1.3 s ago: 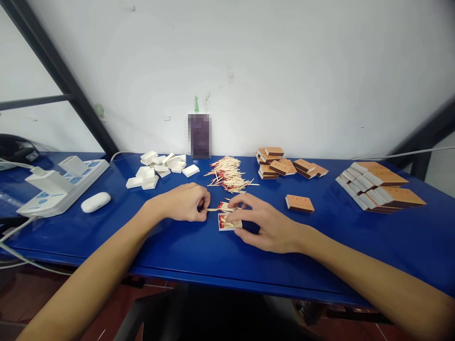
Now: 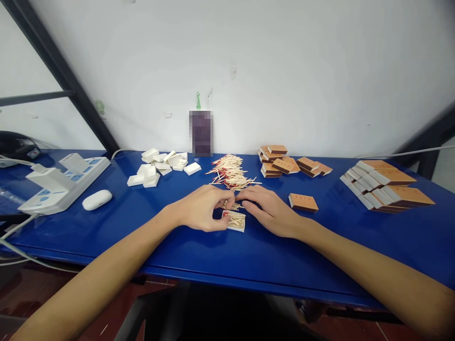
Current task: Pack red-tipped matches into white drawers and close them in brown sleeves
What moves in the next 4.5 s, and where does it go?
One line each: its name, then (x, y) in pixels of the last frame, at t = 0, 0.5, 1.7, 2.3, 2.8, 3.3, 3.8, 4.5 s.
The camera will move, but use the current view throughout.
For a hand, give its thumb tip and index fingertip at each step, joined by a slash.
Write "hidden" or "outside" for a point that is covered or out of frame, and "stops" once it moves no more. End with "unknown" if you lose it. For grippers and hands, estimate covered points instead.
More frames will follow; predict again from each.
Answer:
white matchbox drawer: (234, 221) (233, 222) (237, 235) (237, 235) (237, 235) (238, 231) (238, 228) (237, 227)
bunch of red-tipped matches: hidden hidden (231, 204) (234, 207) (240, 226) (238, 225) (236, 225) hidden
left hand: (226, 219)/(226, 214) (231, 230)/(231, 216) (231, 216)/(227, 201) (229, 209)/(227, 208) (233, 233)/(230, 228) (226, 237)/(228, 226) (231, 228)/(232, 226) (222, 210)/(227, 211)
right hand: (243, 202)/(233, 204) (239, 212)/(234, 209) (233, 211)/(228, 203) (237, 208)/(232, 209) (242, 229)/(237, 233) (241, 228)/(235, 233) (242, 228)/(233, 233) (243, 226)/(237, 229)

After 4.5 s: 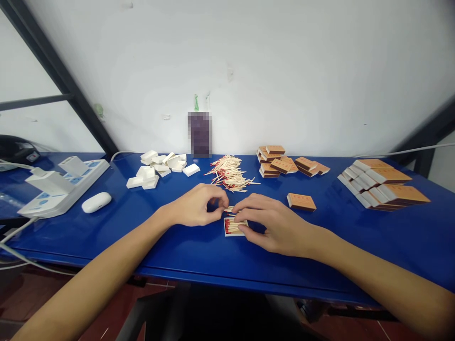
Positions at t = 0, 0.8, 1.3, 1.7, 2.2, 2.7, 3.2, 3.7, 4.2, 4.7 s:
bunch of red-tipped matches: (230, 209) (233, 208) (233, 209) (233, 209) (238, 223) (235, 222) (235, 219) (237, 217) (239, 216) hidden
left hand: (220, 211)/(226, 212) (233, 214)/(231, 208) (231, 210)/(231, 209) (232, 209)/(231, 210) (235, 226)/(236, 226) (222, 222)/(226, 216) (227, 224)/(228, 220) (231, 223)/(229, 221) (234, 221)/(228, 221) (228, 196)/(226, 202)
right hand: (242, 226)/(236, 230) (238, 211)/(232, 208) (236, 210)/(233, 211) (238, 209)/(238, 211) (244, 222)/(243, 226) (248, 222)/(247, 226) (248, 220)/(249, 224) (250, 216)/(239, 216) (249, 211)/(240, 212) (249, 216)/(238, 218)

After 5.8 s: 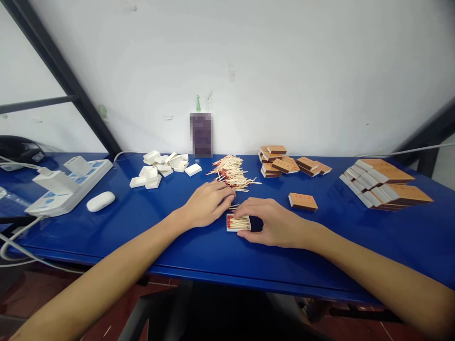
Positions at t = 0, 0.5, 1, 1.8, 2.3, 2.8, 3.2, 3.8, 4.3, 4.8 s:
brown matchbox sleeve: (303, 202) (303, 202) (303, 202) (303, 202) (303, 202) (303, 202) (303, 202) (303, 202) (299, 203) (257, 218)
bunch of red-tipped matches: (233, 207) (235, 206) (238, 208) (250, 207) (241, 221) (235, 221) hidden hidden hidden hidden
left hand: (233, 198)/(233, 202) (236, 212)/(234, 207) (234, 207)/(233, 208) (237, 212)/(228, 214) (237, 212)/(228, 216) (235, 238)/(227, 220) (236, 238)/(227, 219) (234, 237)/(225, 218) (229, 226)/(226, 212) (233, 228)/(228, 214)
right hand: (241, 233)/(234, 223) (241, 208)/(233, 204) (245, 208)/(245, 211) (257, 209)/(259, 211) (250, 226)/(251, 228) (245, 227)/(244, 229) (245, 224)/(247, 229) (243, 231)/(232, 229) (304, 211)/(290, 198) (260, 227)/(251, 215)

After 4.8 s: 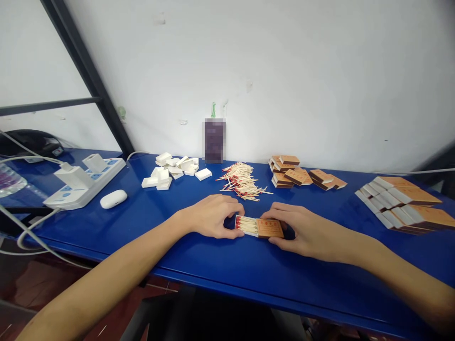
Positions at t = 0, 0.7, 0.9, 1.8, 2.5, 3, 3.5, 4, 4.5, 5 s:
white matchbox drawer: (247, 226) (236, 235) (236, 242) hidden hidden hidden hidden hidden hidden hidden
brown matchbox sleeve: (270, 228) (249, 235) (251, 241) (439, 209) (448, 209) stops
white matchbox drawer: (203, 174) (203, 174) (203, 174) (203, 174) (203, 174) (203, 174) (205, 180) (250, 223) stops
brown matchbox sleeve: (297, 175) (297, 175) (297, 175) (297, 175) (297, 175) (297, 175) (271, 214) (281, 213) hidden hidden
left hand: (243, 236)/(237, 222) (246, 260)/(238, 222) (253, 277)/(234, 227) (248, 222)/(238, 222) (244, 213)/(236, 215) (197, 176)/(199, 170) (202, 185)/(205, 187) (250, 237)/(252, 240) (243, 235)/(248, 218) (233, 201)/(242, 194)
right hand: (271, 238)/(261, 225) (250, 249)/(236, 231) (250, 265)/(233, 237) (443, 215)/(427, 207) (431, 209)/(437, 201) (298, 185)/(296, 171) (296, 210)/(287, 204) (282, 220)/(263, 208) (261, 206)/(252, 199) (257, 206)/(249, 204)

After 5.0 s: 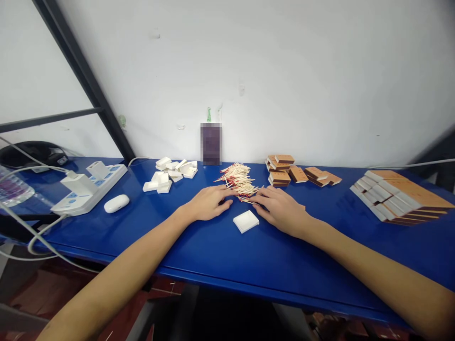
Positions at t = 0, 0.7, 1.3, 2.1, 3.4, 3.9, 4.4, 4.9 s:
white matchbox drawer: (246, 222) (246, 222) (246, 222) (246, 222) (243, 232) stops
bunch of red-tipped matches: (246, 199) (245, 208) (241, 210) (239, 209) (244, 210) (242, 212) stops
left hand: (231, 200)/(240, 194) (230, 202)/(242, 198) (242, 204)/(240, 209) (232, 212)/(227, 209) (241, 231)/(237, 221) (229, 213)/(231, 216) (236, 214)/(237, 216) (229, 208)/(231, 211)
right hand: (254, 204)/(248, 203) (252, 208)/(246, 211) (248, 209)/(244, 213) (252, 207)/(249, 212) (249, 210)/(244, 213) (253, 212)/(250, 215) (253, 213)/(249, 215) (249, 212)/(244, 214)

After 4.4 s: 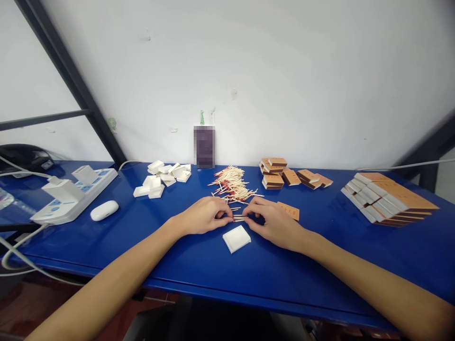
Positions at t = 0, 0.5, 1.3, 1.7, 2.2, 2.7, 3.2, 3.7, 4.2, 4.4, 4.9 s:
white matchbox drawer: (237, 239) (237, 239) (246, 251) stops
bunch of red-tipped matches: hidden hidden hidden hidden hidden (235, 208) (237, 210) (236, 211) (236, 212) (237, 212) (238, 217)
left hand: (230, 220)/(231, 221) (223, 214)/(226, 216) (246, 272)/(237, 244) (218, 204)/(218, 201) (220, 204)/(222, 201) (220, 205)/(220, 206) (221, 205)/(222, 206) (219, 204)/(219, 206) (225, 209)/(225, 210) (230, 212)/(230, 214) (232, 209)/(230, 212)
right hand: (247, 218)/(244, 220) (244, 217)/(239, 219) (246, 221)/(243, 223) (244, 210)/(234, 208) (242, 208)/(232, 205) (243, 210)/(235, 210) (246, 208)/(239, 205) (246, 210)/(244, 214) (244, 211)/(242, 212) (245, 211)/(243, 215) (247, 215)/(245, 220)

